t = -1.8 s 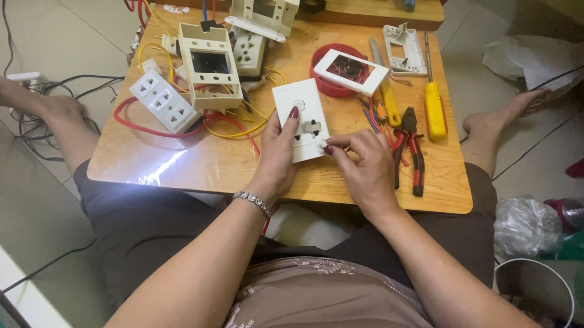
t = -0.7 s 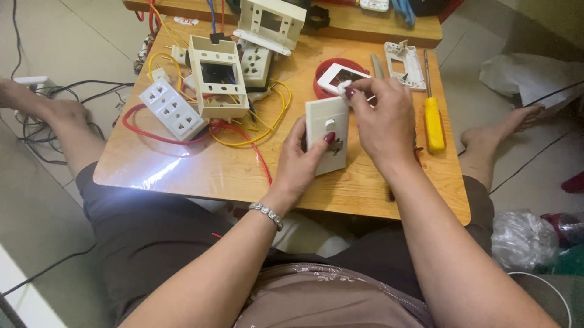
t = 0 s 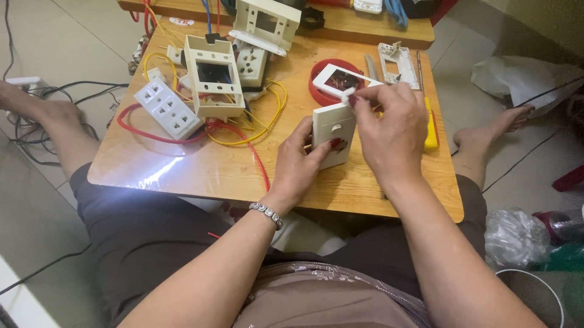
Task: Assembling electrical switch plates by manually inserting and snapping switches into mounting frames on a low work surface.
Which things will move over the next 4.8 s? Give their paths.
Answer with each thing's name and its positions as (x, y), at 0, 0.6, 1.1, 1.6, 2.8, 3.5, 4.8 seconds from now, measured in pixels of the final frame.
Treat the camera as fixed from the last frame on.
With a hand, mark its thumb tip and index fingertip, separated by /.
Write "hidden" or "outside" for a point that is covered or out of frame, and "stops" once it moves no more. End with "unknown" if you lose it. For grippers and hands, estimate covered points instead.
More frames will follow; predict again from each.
small white cleaning wad: (348, 95) (340, 98) (358, 88) (368, 96) (307, 128) (303, 126) (365, 118)
left hand: (335, 144)/(328, 123) (334, 146)/(326, 126) (345, 142)/(328, 107) (336, 141)/(327, 116) (317, 157)/(312, 142) (319, 151)/(317, 139) (325, 155)/(324, 129)
right hand: (358, 104)/(358, 100) (350, 104)/(350, 103) (362, 95)/(361, 86) (375, 103)/(372, 90) (313, 136)/(312, 133) (308, 136)/(310, 135) (372, 117)/(375, 117)

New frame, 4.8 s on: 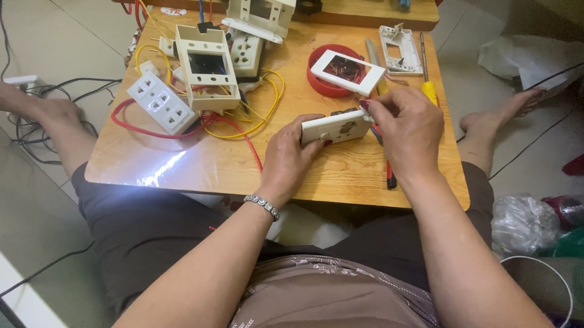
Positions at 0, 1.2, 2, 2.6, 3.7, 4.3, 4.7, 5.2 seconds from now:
small white cleaning wad: (364, 106) (366, 103) (356, 103) (354, 101) (361, 103) (331, 110) (331, 115) (352, 107)
right hand: (371, 104)/(373, 104) (373, 111)/(370, 106) (368, 108)/(365, 97) (358, 109)/(354, 105) (365, 108)/(367, 104) (335, 114)/(335, 115) (334, 120)/(333, 109) (352, 111)/(356, 101)

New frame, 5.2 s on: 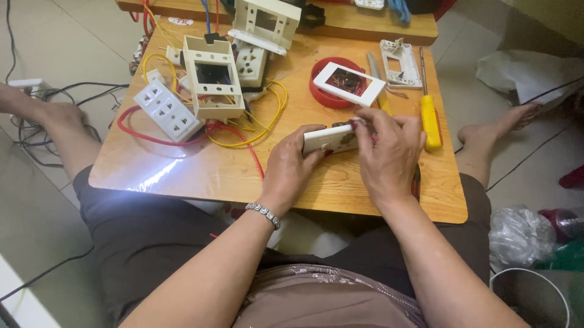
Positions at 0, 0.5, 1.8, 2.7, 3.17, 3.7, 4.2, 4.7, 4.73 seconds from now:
white switch and socket plate: (336, 138) (326, 139) (325, 127) (323, 128) (327, 129) (326, 129) (335, 128) (326, 130) (325, 130)
small white cleaning wad: (354, 119) (326, 128) (330, 106) (330, 108) (347, 101) (348, 104) (375, 98) (343, 109) (343, 111)
left hand: (323, 156)/(323, 129) (324, 157)/(322, 131) (336, 141)/(332, 112) (327, 146)/(321, 121) (326, 148)/(323, 121) (328, 147)/(324, 122) (346, 141)/(336, 108) (325, 144)/(319, 120) (324, 145)/(319, 119)
right hand: (354, 123)/(358, 113) (330, 129)/(327, 123) (330, 114)/(330, 97) (334, 112)/(332, 109) (347, 105)/(348, 103) (350, 111)/(344, 107) (372, 97)/(379, 88) (352, 113)/(352, 98) (353, 116)/(352, 101)

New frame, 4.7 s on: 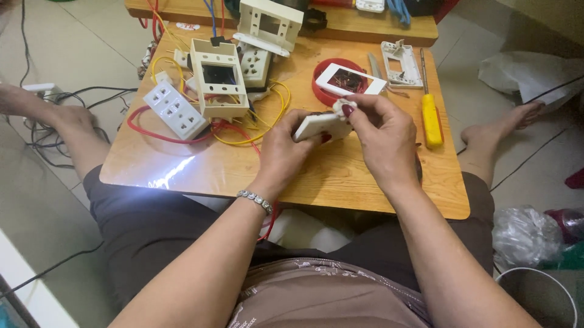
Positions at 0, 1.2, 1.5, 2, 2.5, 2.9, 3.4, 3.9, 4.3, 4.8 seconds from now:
small white cleaning wad: (341, 108) (337, 111) (326, 117) (339, 110) (296, 125) (317, 118) (352, 107) (337, 106) (315, 115) (311, 117)
left hand: (323, 141)/(318, 117) (314, 146)/(316, 129) (313, 146)/(313, 131) (312, 147)/(312, 131) (316, 143)/(316, 129) (313, 144)/(314, 127) (319, 144)/(314, 128) (317, 144)/(314, 127) (324, 146)/(314, 131) (329, 148)/(314, 140)
right hand: (351, 112)/(350, 98) (345, 120)/(345, 121) (335, 122)/(332, 125) (341, 117)/(344, 118) (301, 133)/(303, 131) (321, 129)/(324, 128) (360, 113)/(359, 111) (347, 119)/(343, 118) (319, 126)/(320, 126) (317, 127)/(319, 126)

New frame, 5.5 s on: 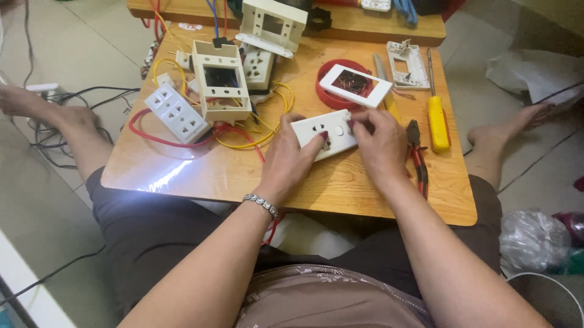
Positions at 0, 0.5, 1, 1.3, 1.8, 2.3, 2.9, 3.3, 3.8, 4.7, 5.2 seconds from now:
small white cleaning wad: (348, 117) (342, 115) (340, 114) (347, 137) (351, 136) (357, 146) (361, 136) (362, 158) (346, 126) (325, 122) (327, 118)
left hand: (325, 136)/(302, 121) (322, 135)/(298, 124) (322, 135)/(298, 124) (320, 135)/(297, 125) (319, 134)/(293, 118) (318, 137)/(296, 129) (326, 143)/(302, 133) (320, 140)/(298, 131) (322, 142)/(300, 132) (306, 136)/(303, 129) (301, 114)/(302, 126)
right hand: (357, 127)/(354, 122) (349, 124)/(347, 120) (348, 122)/(345, 120) (353, 145)/(350, 142) (358, 144)/(356, 140) (364, 142)/(361, 140) (368, 134)/(362, 130) (367, 155)/(363, 153) (349, 134)/(352, 129) (332, 126)/(331, 122) (334, 124)/(333, 119)

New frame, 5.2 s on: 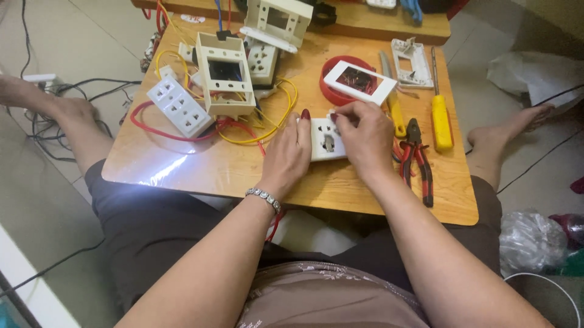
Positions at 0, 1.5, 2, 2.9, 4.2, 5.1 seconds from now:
small white cleaning wad: (332, 114) (344, 122) (351, 136) (344, 131) (351, 117) (327, 144)
left hand: (307, 109)/(307, 122) (307, 111)/(308, 130) (306, 108)/(307, 126) (306, 111)/(305, 127) (308, 121)/(305, 128) (304, 109)/(306, 128)
right hand: (338, 120)/(338, 115) (343, 132)/(349, 129) (357, 142)/(354, 136) (350, 138)/(348, 133) (356, 127)/(354, 120) (334, 155)/(332, 149)

